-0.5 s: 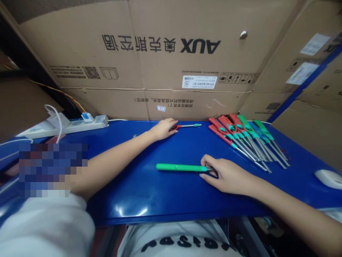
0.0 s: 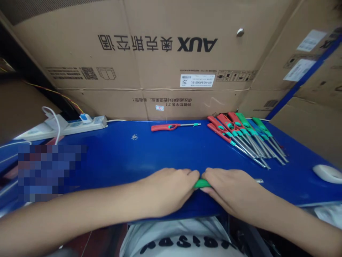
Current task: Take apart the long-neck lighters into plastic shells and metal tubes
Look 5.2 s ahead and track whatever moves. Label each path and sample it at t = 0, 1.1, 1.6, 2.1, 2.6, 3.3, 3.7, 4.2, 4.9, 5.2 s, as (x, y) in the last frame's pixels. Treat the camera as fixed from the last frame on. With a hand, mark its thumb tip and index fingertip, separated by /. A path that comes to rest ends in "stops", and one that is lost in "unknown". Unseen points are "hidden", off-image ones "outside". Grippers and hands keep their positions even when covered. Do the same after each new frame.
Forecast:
green long-neck lighter: (203, 183) (185, 188) (177, 131) (171, 128) stops
red long-neck lighter: (229, 139) (229, 139) (227, 136) (223, 136) (199, 192) (181, 174) (174, 134) (171, 133) stops
red long-neck lighter: hidden hidden hidden hidden (232, 140) (232, 140) (229, 138) (219, 148) (207, 217) (210, 224)
left hand: (194, 188)/(192, 189) (179, 193)/(176, 190) (176, 137)/(179, 129) (185, 137)/(187, 117) (192, 202)/(194, 213) (186, 190)/(174, 180) (179, 140)/(178, 135) (198, 152)/(198, 136) (194, 226)/(182, 230) (198, 232)/(183, 232)
right hand: (204, 188)/(209, 190) (219, 184)/(225, 190) (226, 132)/(229, 129) (218, 138)/(221, 140) (204, 197)/(209, 199) (212, 179)/(217, 182) (230, 142)/(235, 141) (217, 152)/(217, 151) (209, 218)/(219, 221) (212, 222)/(222, 227)

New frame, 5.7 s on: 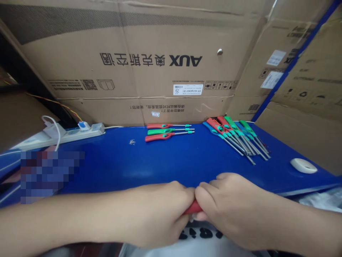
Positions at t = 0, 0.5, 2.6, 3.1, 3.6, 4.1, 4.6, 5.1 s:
red long-neck lighter: (194, 207) (192, 230) (171, 178) (169, 191) (176, 160) (166, 127) stops
orange-red long-neck lighter: hidden hidden hidden hidden hidden (225, 134) (198, 160) (174, 188)
right hand: (198, 211)/(208, 214) (207, 224)/(212, 228) unknown

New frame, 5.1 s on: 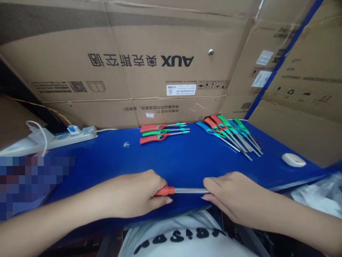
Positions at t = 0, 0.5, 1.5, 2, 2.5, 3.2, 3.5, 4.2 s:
orange-red long-neck lighter: (167, 191) (165, 146) (160, 142) stops
blue long-neck lighter: (215, 133) (209, 145) (195, 174) (170, 185) (160, 130) (156, 133) stops
red long-neck lighter: hidden hidden hidden (223, 129) (225, 130) (198, 168) (200, 197) (176, 190)
left hand: (172, 199)/(159, 202) (169, 151)/(163, 149) (189, 180)/(187, 182) (171, 192)/(161, 194) (163, 134)/(162, 130) (199, 174)/(190, 172) (190, 207)/(184, 209) (178, 196)/(167, 200)

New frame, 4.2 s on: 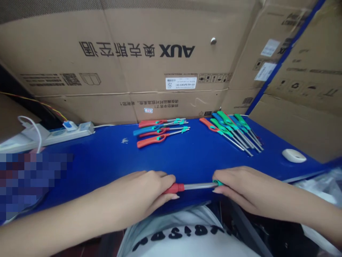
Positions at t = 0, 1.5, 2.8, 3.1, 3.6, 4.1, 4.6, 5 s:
red long-neck lighter: (175, 188) (145, 129) hidden (159, 128) (159, 128) (159, 128) (159, 128) hidden
orange-red long-neck lighter: (217, 129) (214, 142) (161, 137) (159, 138) stops
green long-neck lighter: hidden hidden (229, 123) (193, 157) (196, 194) (167, 192) (177, 179) (164, 130)
left hand: (177, 193)/(166, 197) (179, 131)/(176, 124) (168, 141)/(168, 132) (191, 162)/(190, 149) (198, 205)/(186, 209) (170, 196)/(159, 202) (179, 187)/(168, 190) (165, 132)/(164, 131)
right hand: (214, 189)/(225, 195) (211, 146)/(215, 146) (228, 126)/(229, 124) (199, 157)/(201, 157) (206, 197)/(206, 201) (216, 184)/(216, 192) (202, 177)/(203, 176) (224, 130)/(227, 128)

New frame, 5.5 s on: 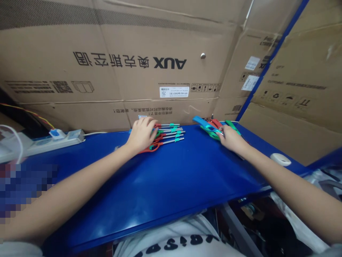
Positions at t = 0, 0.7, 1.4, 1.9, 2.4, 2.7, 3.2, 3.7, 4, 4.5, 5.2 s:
blue long-neck lighter: (215, 130) (183, 191) (155, 140) (163, 141) (152, 144) stops
green long-neck lighter: (215, 136) (215, 136) (215, 136) (215, 139) (194, 157) (185, 176) (161, 168) (167, 166) (173, 164) (154, 126) (152, 131)
red long-neck lighter: hidden (225, 133) (225, 133) (225, 133) (225, 133) (225, 133) (225, 133) (225, 133) (225, 133) (226, 131) (204, 148)
left hand: (158, 129)/(159, 124) (174, 197)/(169, 197) (159, 145)/(159, 140) (164, 148)/(165, 140) (182, 163)/(185, 143) (188, 181)/(176, 178) (165, 173)/(153, 175) (166, 171)/(156, 172) (172, 173)/(166, 169) (157, 132)/(157, 125) (182, 154)/(188, 139)
right hand: (217, 133)/(217, 133) (196, 193)/(206, 197) (218, 140)/(219, 138) (218, 141)/(219, 141) (197, 156)/(200, 157) (193, 179)/(198, 179) (209, 164)/(207, 164) (204, 168)/(203, 170) (196, 167)/(194, 169) (222, 134)/(226, 133) (203, 151)/(204, 150)

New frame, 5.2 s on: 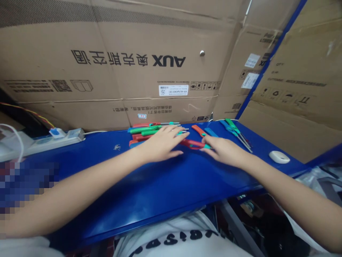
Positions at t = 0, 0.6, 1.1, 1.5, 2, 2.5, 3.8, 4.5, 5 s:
red long-neck lighter: (203, 146) (165, 172) (165, 162) (161, 150) (136, 157) (136, 157) hidden hidden hidden
orange-red long-neck lighter: (202, 133) (202, 133) (202, 133) (209, 137) (198, 143) (166, 184) (158, 151) stops
blue long-neck lighter: (213, 133) (213, 133) (213, 133) (213, 133) (213, 133) (213, 133) (187, 184) (162, 144) (161, 138)
left hand: (182, 152)/(187, 138) (162, 180)/(155, 182) (169, 167)/(162, 164) (161, 149)/(163, 142) (180, 160)/(177, 135) (173, 193)/(162, 196) (191, 196)/(180, 191) (161, 155)/(157, 149) (157, 138)/(156, 133)
right hand: (202, 149)/(203, 148) (197, 174)/(205, 178) (194, 158)/(194, 150) (213, 140)/(214, 136) (198, 146)/(198, 144) (200, 186)/(209, 190) (189, 193)/(197, 192) (216, 135)/(215, 130) (224, 134)/(227, 134)

